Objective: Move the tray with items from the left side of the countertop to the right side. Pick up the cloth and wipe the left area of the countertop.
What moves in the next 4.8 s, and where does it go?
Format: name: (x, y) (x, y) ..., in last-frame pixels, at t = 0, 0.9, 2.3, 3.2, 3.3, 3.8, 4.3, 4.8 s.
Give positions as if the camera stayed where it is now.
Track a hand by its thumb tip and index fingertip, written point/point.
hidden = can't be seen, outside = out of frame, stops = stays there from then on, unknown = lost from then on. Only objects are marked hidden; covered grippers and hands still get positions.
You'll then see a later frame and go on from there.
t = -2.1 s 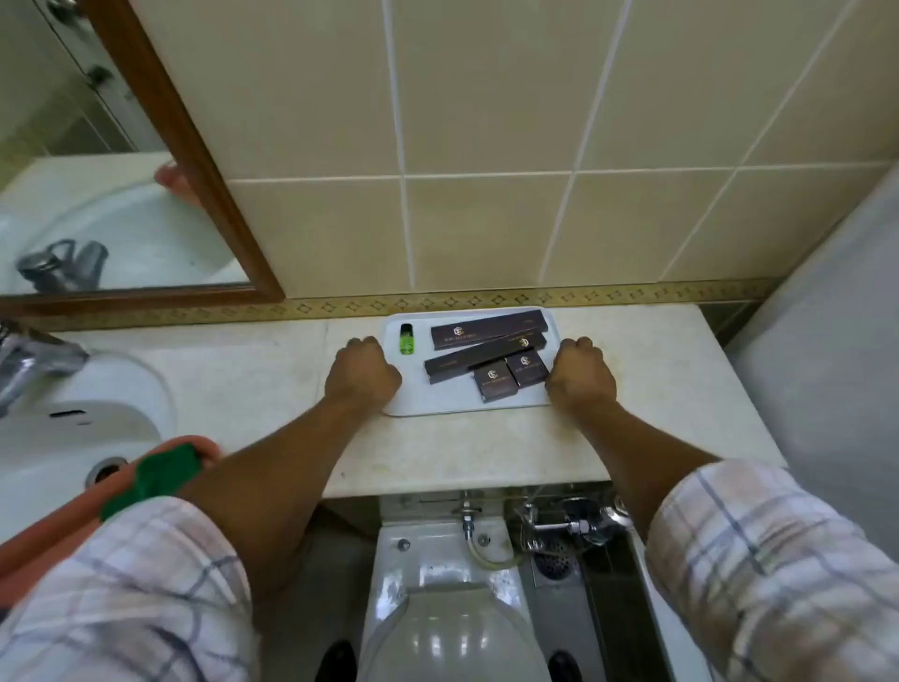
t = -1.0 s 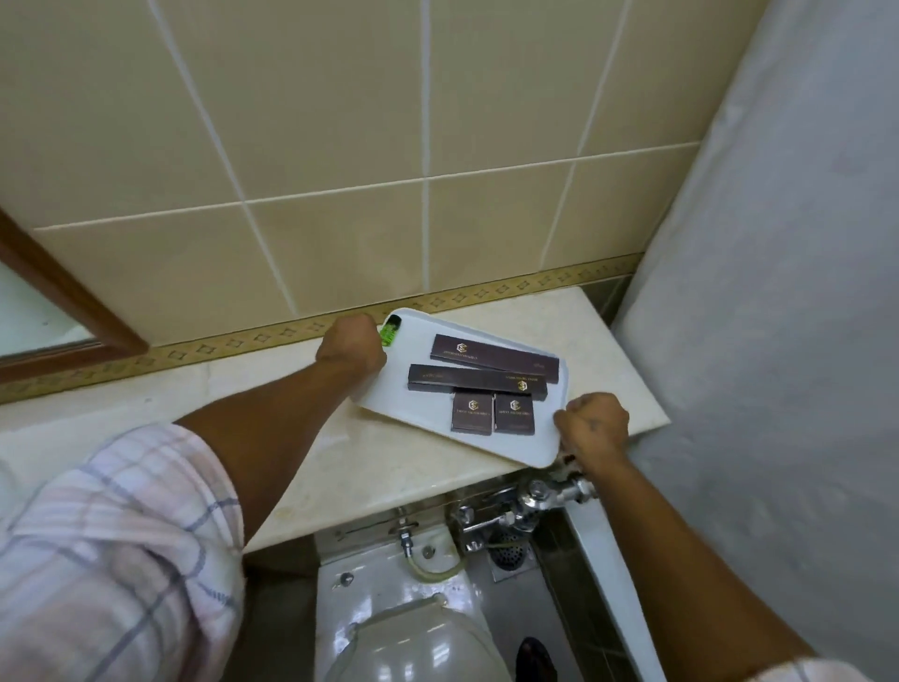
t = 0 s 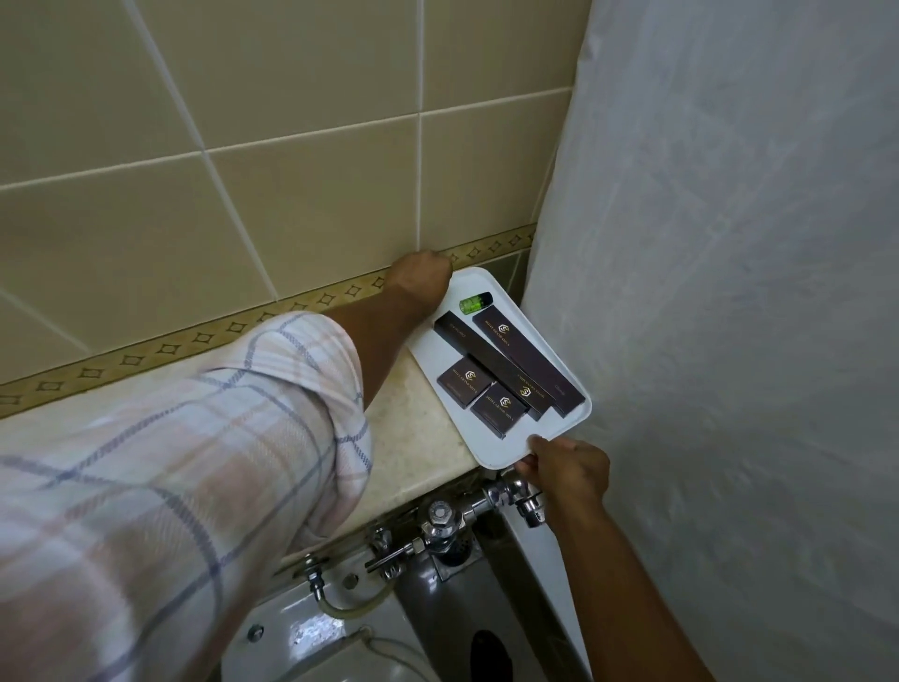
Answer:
white tray with toiletries: (494, 367) hidden (439, 372) stops
green cloth: outside outside (58, 540) (56, 479) (102, 470) (312, 391) (350, 375) (380, 423)
left hand: (425, 274)/(429, 276) outside outside outside outside (18, 477)/(21, 433) (43, 467)/(45, 426) (56, 460)/(57, 424)
right hand: (528, 442)/(533, 446) outside outside outside (28, 489)/(39, 442) (251, 370)/(270, 338) (300, 362)/(305, 331) (324, 419)/(330, 376)

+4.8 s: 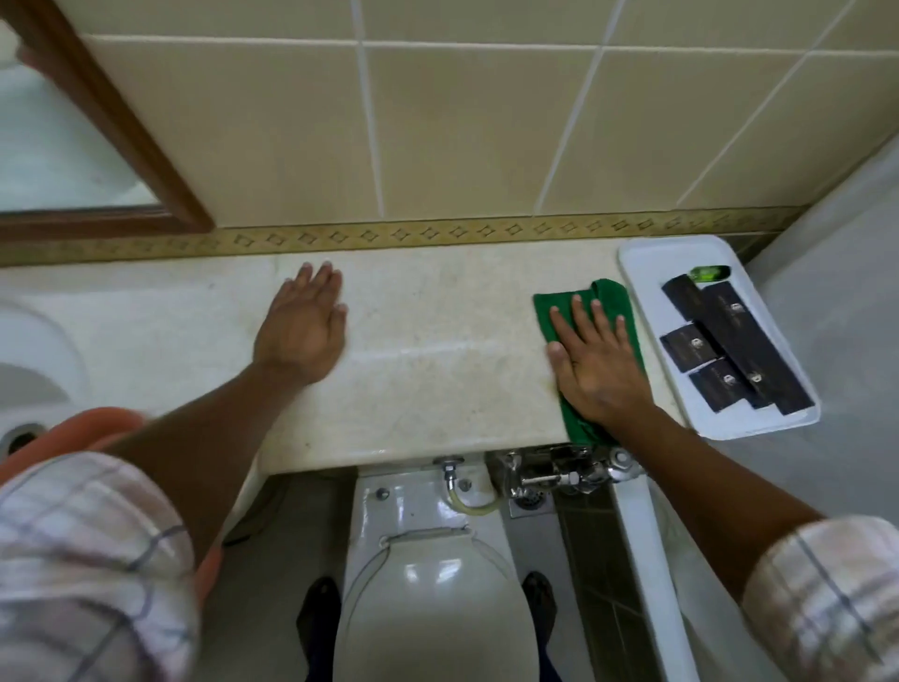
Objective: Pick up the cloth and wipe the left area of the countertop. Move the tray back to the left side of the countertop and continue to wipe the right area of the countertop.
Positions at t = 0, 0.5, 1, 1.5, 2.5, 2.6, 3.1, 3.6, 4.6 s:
white tray with toiletries: (716, 336) (716, 336) (716, 336) (716, 336) (716, 336) (716, 336) (716, 336) (723, 347) (483, 310)
green cloth: (593, 361) (401, 413) (565, 379) (495, 337) (290, 347) (242, 344) (246, 337) stops
left hand: (341, 303)/(334, 274) (332, 304)/(327, 273) (330, 307)/(326, 274) (329, 306)/(326, 275) (280, 305)/(268, 295) (220, 296)/(225, 290) (377, 219)/(386, 217) (641, 237)/(640, 240) (346, 361)/(341, 354)
right hand: (558, 341)/(561, 304) (344, 401)/(357, 357) (526, 351)/(531, 316) (447, 315)/(464, 280) (290, 400)/(313, 376) (239, 398)/(264, 371) (555, 362)/(557, 324) (743, 424)/(742, 442) (590, 307)/(586, 298)

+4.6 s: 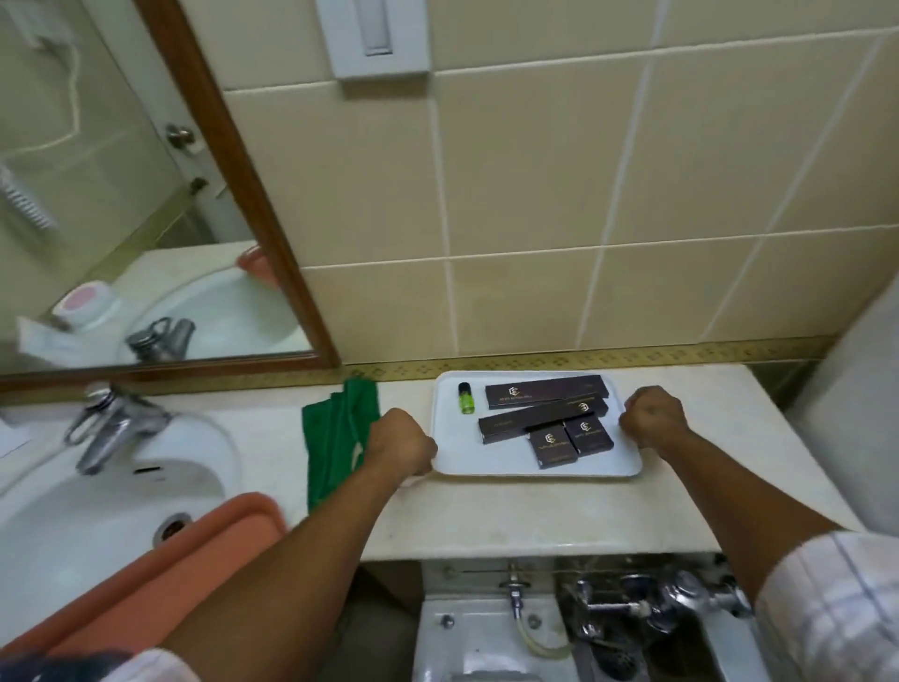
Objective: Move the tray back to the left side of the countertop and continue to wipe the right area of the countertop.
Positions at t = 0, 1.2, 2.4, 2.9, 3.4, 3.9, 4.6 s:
white tray with toiletries: (535, 423) (490, 420) stops
green cloth: (339, 439) (345, 447) (657, 462) (698, 418) (732, 461) (654, 409) (682, 489)
left hand: (426, 461)/(422, 456) (351, 410)/(334, 402) (616, 503)/(629, 495) (617, 512)/(635, 497) (615, 501)/(628, 489) (617, 500)/(630, 489) (694, 432)/(672, 402)
right hand: (630, 422)/(627, 415) (359, 491)/(353, 481) (635, 440)/(632, 413) (692, 399)/(685, 373) (722, 447)/(723, 417) (637, 394)/(639, 372) (713, 520)/(746, 543)

